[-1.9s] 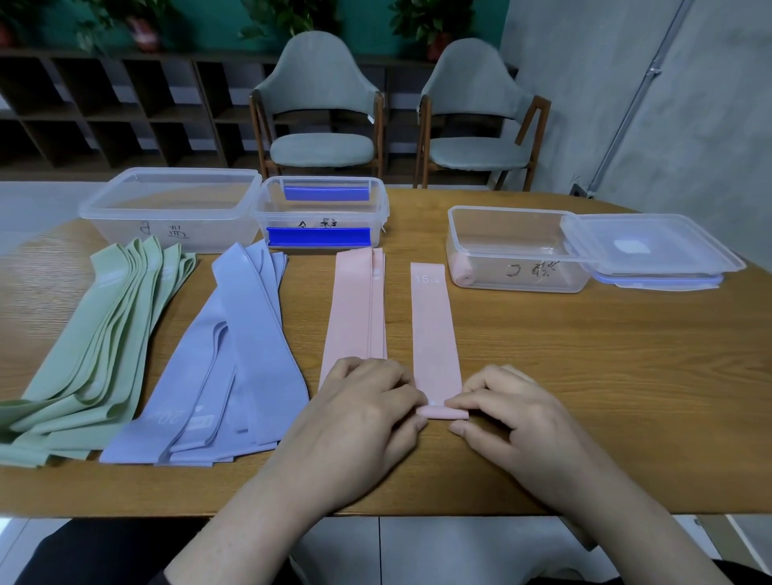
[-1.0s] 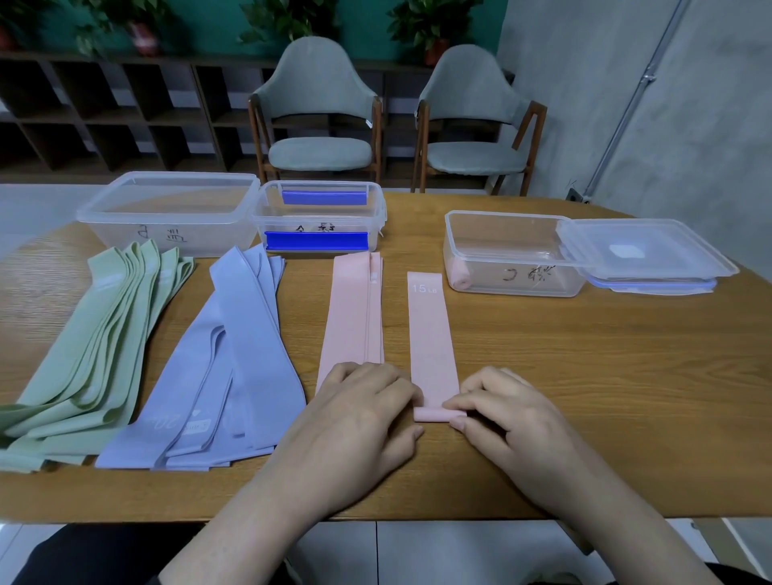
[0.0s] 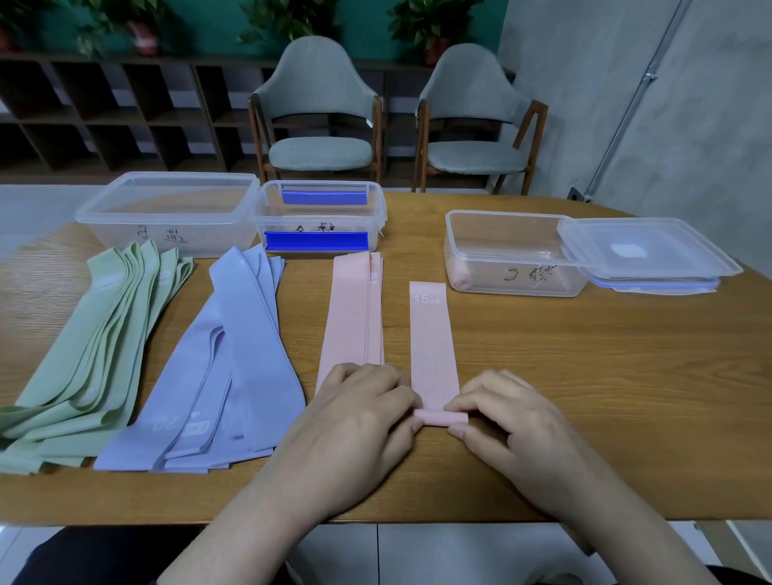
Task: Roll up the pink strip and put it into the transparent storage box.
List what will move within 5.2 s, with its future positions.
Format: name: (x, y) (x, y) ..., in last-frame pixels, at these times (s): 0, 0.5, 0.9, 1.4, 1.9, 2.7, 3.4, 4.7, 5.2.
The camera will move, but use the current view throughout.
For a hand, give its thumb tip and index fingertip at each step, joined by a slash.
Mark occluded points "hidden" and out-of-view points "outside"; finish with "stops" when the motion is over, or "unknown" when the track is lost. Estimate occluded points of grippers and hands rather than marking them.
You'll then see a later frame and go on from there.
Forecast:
pink resistance band: (433, 357) (433, 360) (434, 362) (434, 365) (434, 368) (436, 373) (434, 378) (438, 390) (440, 394)

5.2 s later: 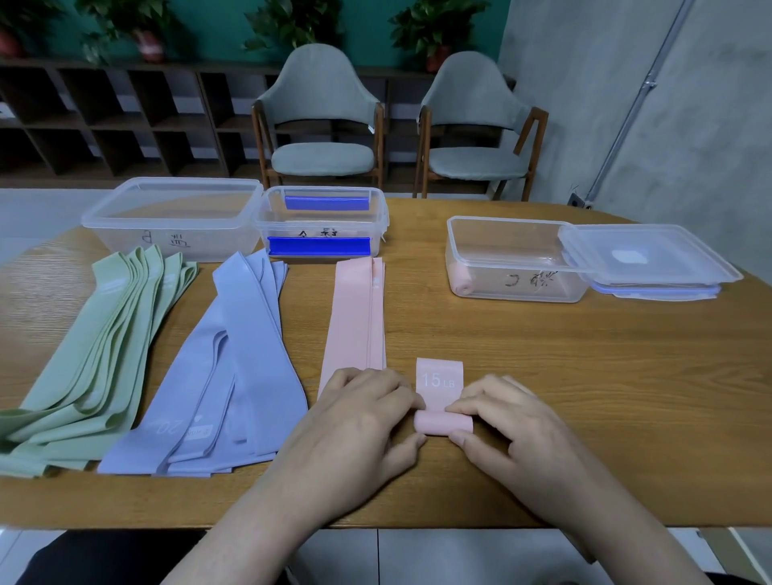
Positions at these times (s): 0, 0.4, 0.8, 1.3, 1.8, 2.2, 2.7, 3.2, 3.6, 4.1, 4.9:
pink resistance band: (442, 399) (440, 403) (439, 407) (442, 412) (441, 414) (443, 405) (445, 389) (480, 350) (509, 314) (513, 210) (475, 237)
left hand: (424, 435)/(425, 411) (425, 435)/(423, 412) (425, 436)/(425, 411) (425, 429)/(425, 412) (423, 421)/(428, 405) (424, 390)/(431, 385) (439, 397)/(440, 369) (469, 345)/(478, 321) (497, 299)/(513, 274) (436, 214)/(434, 206) (452, 244)/(470, 222)
right hand: (455, 433)/(445, 425) (455, 434)/(447, 423) (455, 433)/(446, 417) (458, 434)/(444, 411) (458, 427)/(447, 411) (463, 415)/(450, 401) (454, 408)/(442, 364) (471, 356)/(474, 340) (513, 312)/(498, 301) (516, 213)/(520, 229) (462, 245)/(472, 242)

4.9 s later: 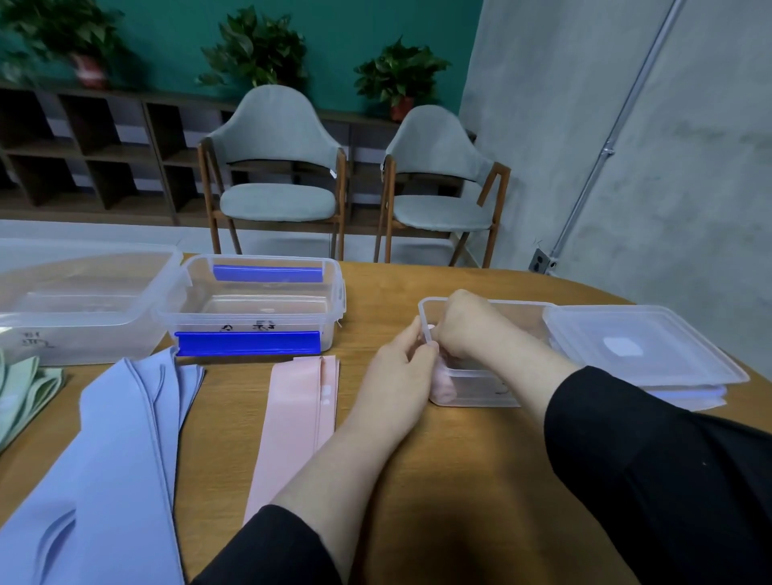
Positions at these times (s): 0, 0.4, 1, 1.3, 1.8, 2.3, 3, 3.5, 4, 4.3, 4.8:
pink resistance band: (455, 336) (435, 343) (432, 349) stops
pink resistance band: (287, 444) (287, 444) (287, 444) (287, 444) (287, 444) (304, 521) (414, 489) (400, 532) (410, 526) (418, 553) (417, 570)
left hand: (427, 344)/(449, 318) (430, 337)/(447, 314) (405, 315)/(423, 315) (325, 231)/(365, 272) (251, 461)/(233, 513) outside unknown
right hand: (436, 334)/(450, 334) (439, 342)/(443, 355) (437, 316)/(454, 338) (381, 296)/(396, 333) outside outside outside/(421, 573) (437, 518)/(444, 463) (409, 509)/(416, 438) (440, 549)/(433, 551) outside

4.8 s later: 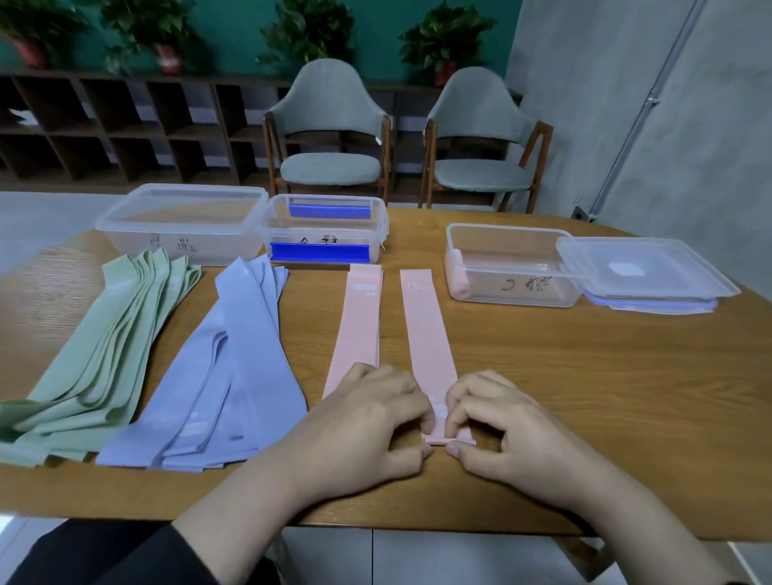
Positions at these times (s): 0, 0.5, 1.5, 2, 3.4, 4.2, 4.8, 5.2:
left hand: (434, 449)/(428, 433) (441, 432)/(430, 430) (433, 422)/(427, 421) (435, 419)/(429, 420) (431, 410)/(427, 409) (428, 400)/(429, 398) (432, 412)/(430, 398) (431, 411)/(429, 397)
right hand: (449, 448)/(454, 444) (447, 434)/(450, 433) (456, 423)/(445, 426) (456, 419)/(448, 420) (460, 411)/(445, 406) stops

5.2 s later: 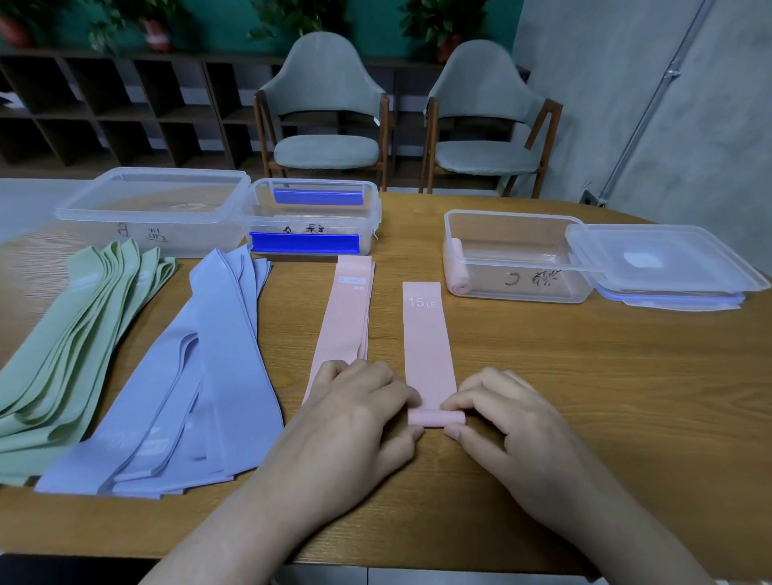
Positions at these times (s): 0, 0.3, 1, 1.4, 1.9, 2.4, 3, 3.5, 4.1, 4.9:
pink resistance band: (428, 358) (427, 359) (428, 365) (427, 366) (428, 370) (427, 372) (428, 376) (430, 379) (431, 382) (430, 388)

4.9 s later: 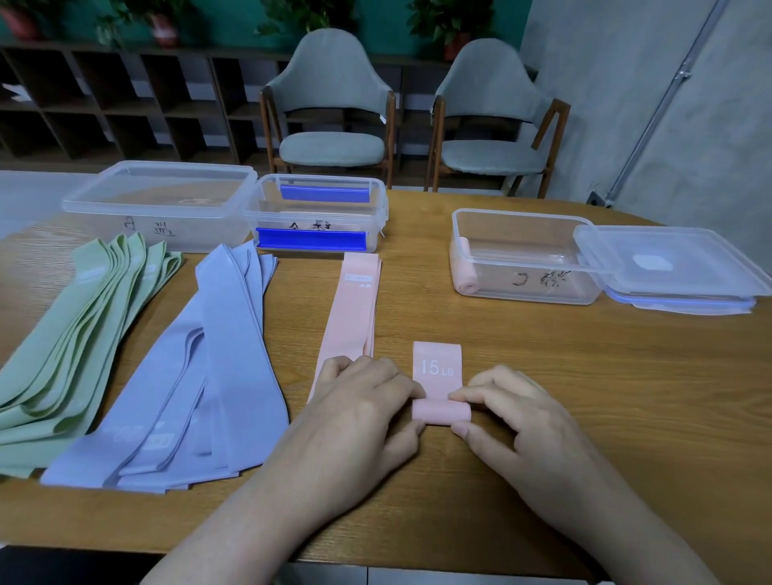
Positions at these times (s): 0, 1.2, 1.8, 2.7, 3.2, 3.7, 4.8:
pink resistance band: (438, 387) (441, 399) (443, 407) (443, 385) (484, 362) (489, 365) (495, 264)
left hand: (424, 420)/(427, 403) (424, 420)/(423, 402) (426, 418)/(427, 397) (435, 395)/(433, 371) (478, 368)/(485, 350) (482, 353)/(503, 335) (446, 271)/(461, 275)
right hand: (456, 428)/(445, 404) (458, 429)/(447, 405) (455, 432)/(449, 412) (447, 401)/(441, 381) (481, 379)/(486, 375) (493, 368)/(487, 358) (488, 259)/(511, 255)

